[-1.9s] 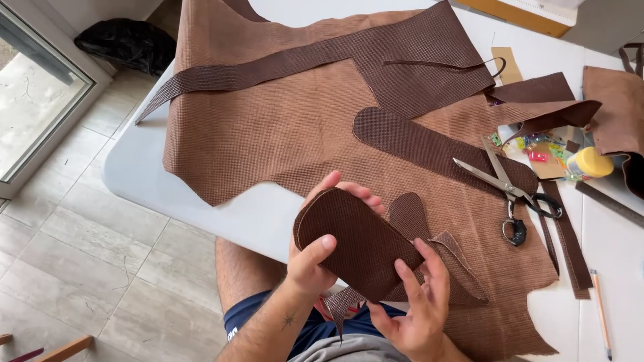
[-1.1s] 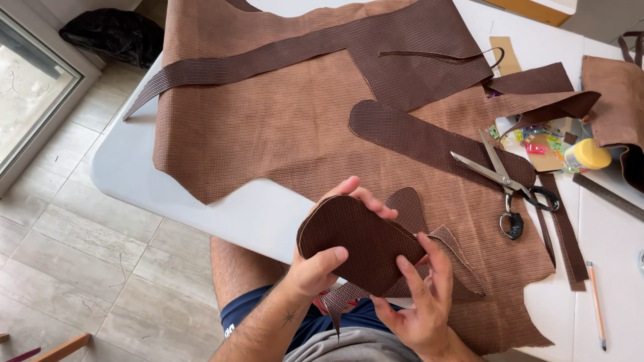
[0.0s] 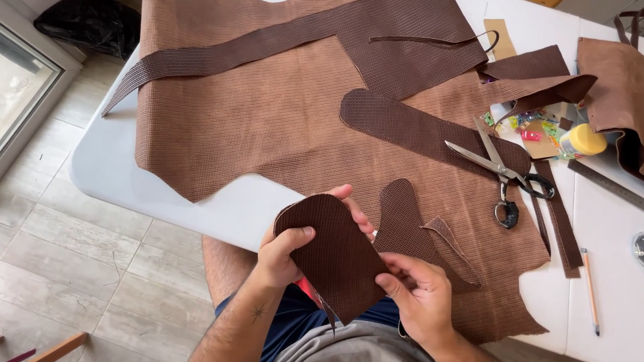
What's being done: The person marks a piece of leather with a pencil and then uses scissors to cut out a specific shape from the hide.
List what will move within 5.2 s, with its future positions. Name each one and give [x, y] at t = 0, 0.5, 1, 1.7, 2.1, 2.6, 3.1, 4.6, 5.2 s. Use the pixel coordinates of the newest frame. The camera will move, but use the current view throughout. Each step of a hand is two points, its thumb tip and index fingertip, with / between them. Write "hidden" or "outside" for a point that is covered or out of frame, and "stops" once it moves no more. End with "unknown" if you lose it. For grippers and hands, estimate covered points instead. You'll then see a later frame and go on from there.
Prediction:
folded dark brown leather strip: [334, 256] [327, 273] [351, 273] [356, 251] [365, 256] [358, 256] [366, 263] [352, 280] [366, 281]
metal scissors with black handles: [503, 173] [503, 173] [503, 173] [503, 173] [503, 173] [503, 173] [503, 173] [497, 189] [414, 214]
left hand: [311, 233]/[349, 191] [325, 252]/[370, 237] [339, 289]/[337, 284] [297, 252]/[305, 253] [353, 250]/[342, 224] [327, 235]/[328, 236] [341, 250]/[334, 264] [334, 247]/[316, 274] [363, 264]/[340, 281]
right hand: [377, 278]/[380, 257] [391, 273]/[387, 253] [379, 239]/[380, 238] [411, 224]/[414, 222] [390, 233]/[400, 234] [391, 255]/[384, 265] [401, 257]/[397, 257] [515, 229]/[501, 202] [392, 265]/[405, 212]

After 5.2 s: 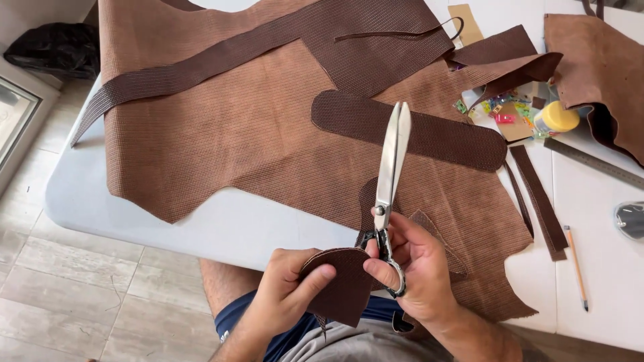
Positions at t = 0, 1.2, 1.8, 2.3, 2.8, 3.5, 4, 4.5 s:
folded dark brown leather strip: [339, 284] [326, 302] [326, 305] [313, 317] [313, 337] [310, 341] [312, 346] [309, 350]
metal scissors with black handles: [382, 211] [368, 285] [369, 290] [393, 286] [362, 301] [362, 301] [360, 304] [368, 310]
left hand: [334, 267]/[315, 286] [331, 275]/[296, 297] [335, 276]/[296, 298] [328, 287]/[289, 301] [346, 300]/[328, 312] [342, 304]/[348, 305] [347, 305]/[339, 312] [347, 314]/[333, 316]
right hand: [364, 265]/[373, 210] [380, 315]/[376, 296] [383, 315]/[382, 304] [401, 304]/[406, 299] [389, 321]/[378, 299] [393, 318]/[387, 299] [396, 315]/[390, 303] [409, 318]/[404, 304]

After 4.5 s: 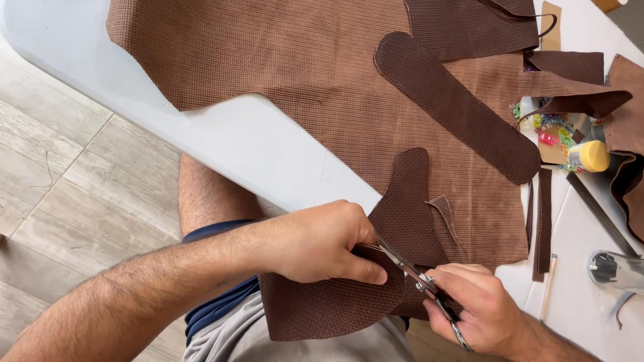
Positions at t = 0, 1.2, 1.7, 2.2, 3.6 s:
folded dark brown leather strip: [327, 302] [343, 307] [352, 311] [354, 313] [331, 270]
metal scissors with black handles: [423, 283] [425, 281] [431, 288] [433, 284] [555, 171]
left hand: [382, 278]/[360, 275] [378, 295]/[352, 290] [381, 298]/[354, 288] [385, 304]/[372, 298] [282, 264]/[301, 216]
right hand: [425, 297]/[425, 284] [424, 289]/[430, 278] [433, 297]/[433, 280] [434, 291]/[440, 278] [322, 280]/[339, 249]

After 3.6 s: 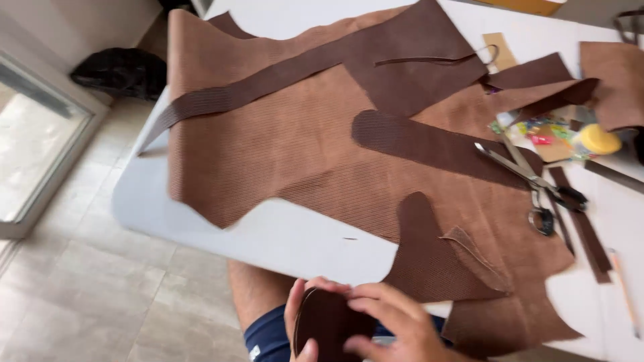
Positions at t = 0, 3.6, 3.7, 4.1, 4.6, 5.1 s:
folded dark brown leather strip: [330, 324] outside stops
flat dark brown leather strip with rounded ends: [445, 148] hidden hidden [449, 166] [376, 213] [373, 203]
left hand: [305, 329]/[311, 286] [454, 234]/[457, 209] [388, 217]/[382, 176] [317, 211]/[302, 169] [284, 209]/[284, 164] [290, 178]/[284, 155]

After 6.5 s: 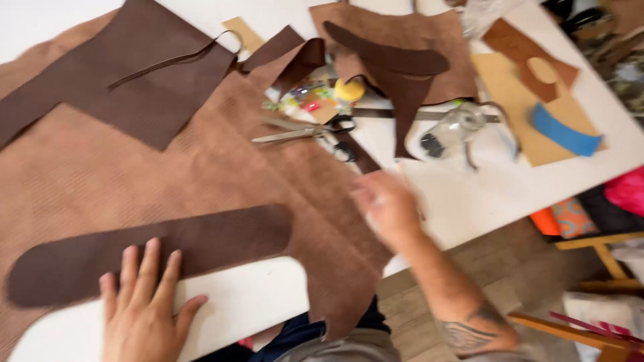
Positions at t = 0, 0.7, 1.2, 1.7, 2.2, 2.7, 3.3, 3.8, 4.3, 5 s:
flat dark brown leather strip with rounded ends: [151, 255] [174, 246] [166, 247] [176, 248] [177, 248] [169, 249] [184, 247] [170, 248] [163, 249] [161, 248]
orange pencil: [411, 191] [419, 174] [354, 206] [290, 241] [261, 266] [262, 264] [265, 264] [292, 228] [289, 227] [301, 227]
left hand: [208, 297]/[177, 250] [212, 268]/[191, 224] [212, 267]/[192, 225] [176, 284]/[161, 255] [60, 265]/[54, 231] [31, 267]/[32, 237] [70, 303]/[86, 287] [183, 286]/[188, 274] [258, 253]/[245, 249] [271, 253]/[274, 247]
right hand: [356, 196]/[360, 186] [425, 194]/[423, 182] [347, 214]/[349, 212] [303, 243]/[303, 238] [268, 257]/[263, 245] [269, 256]/[266, 243] [273, 258]/[266, 245] [285, 225]/[278, 223] [287, 222]/[281, 216] [289, 244]/[290, 243]

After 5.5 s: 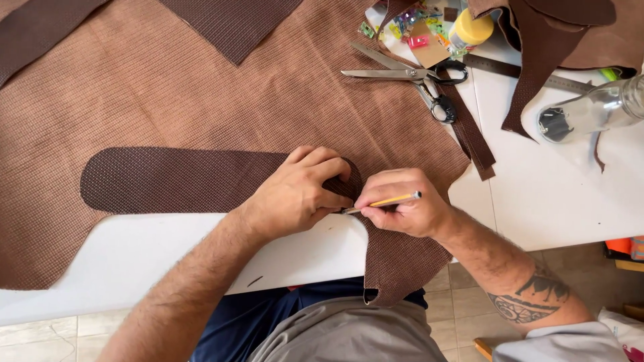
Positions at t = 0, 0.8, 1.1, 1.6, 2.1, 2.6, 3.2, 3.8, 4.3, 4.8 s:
orange pencil: [382, 203] [382, 216] [386, 207] [376, 190] [377, 192] [383, 170] [363, 147] [334, 145] [403, 222] [398, 209]
left hand: [342, 208]/[346, 204] [342, 208]/[346, 205] [343, 208]/[345, 206] [350, 209]/[350, 208] [350, 210]/[348, 209] [350, 208]/[350, 207] [347, 209]/[349, 208] [346, 205]/[351, 202] [352, 211]/[357, 187] [352, 210]/[360, 189]
right hand: [357, 209]/[357, 211] [355, 216]/[355, 220] [361, 210]/[359, 213] [362, 196]/[356, 201] [363, 199]/[351, 204] [371, 184]/[361, 186] [355, 165]/[372, 174] [342, 153]/[359, 156] [383, 208]/[385, 203] [383, 191]/[382, 188]

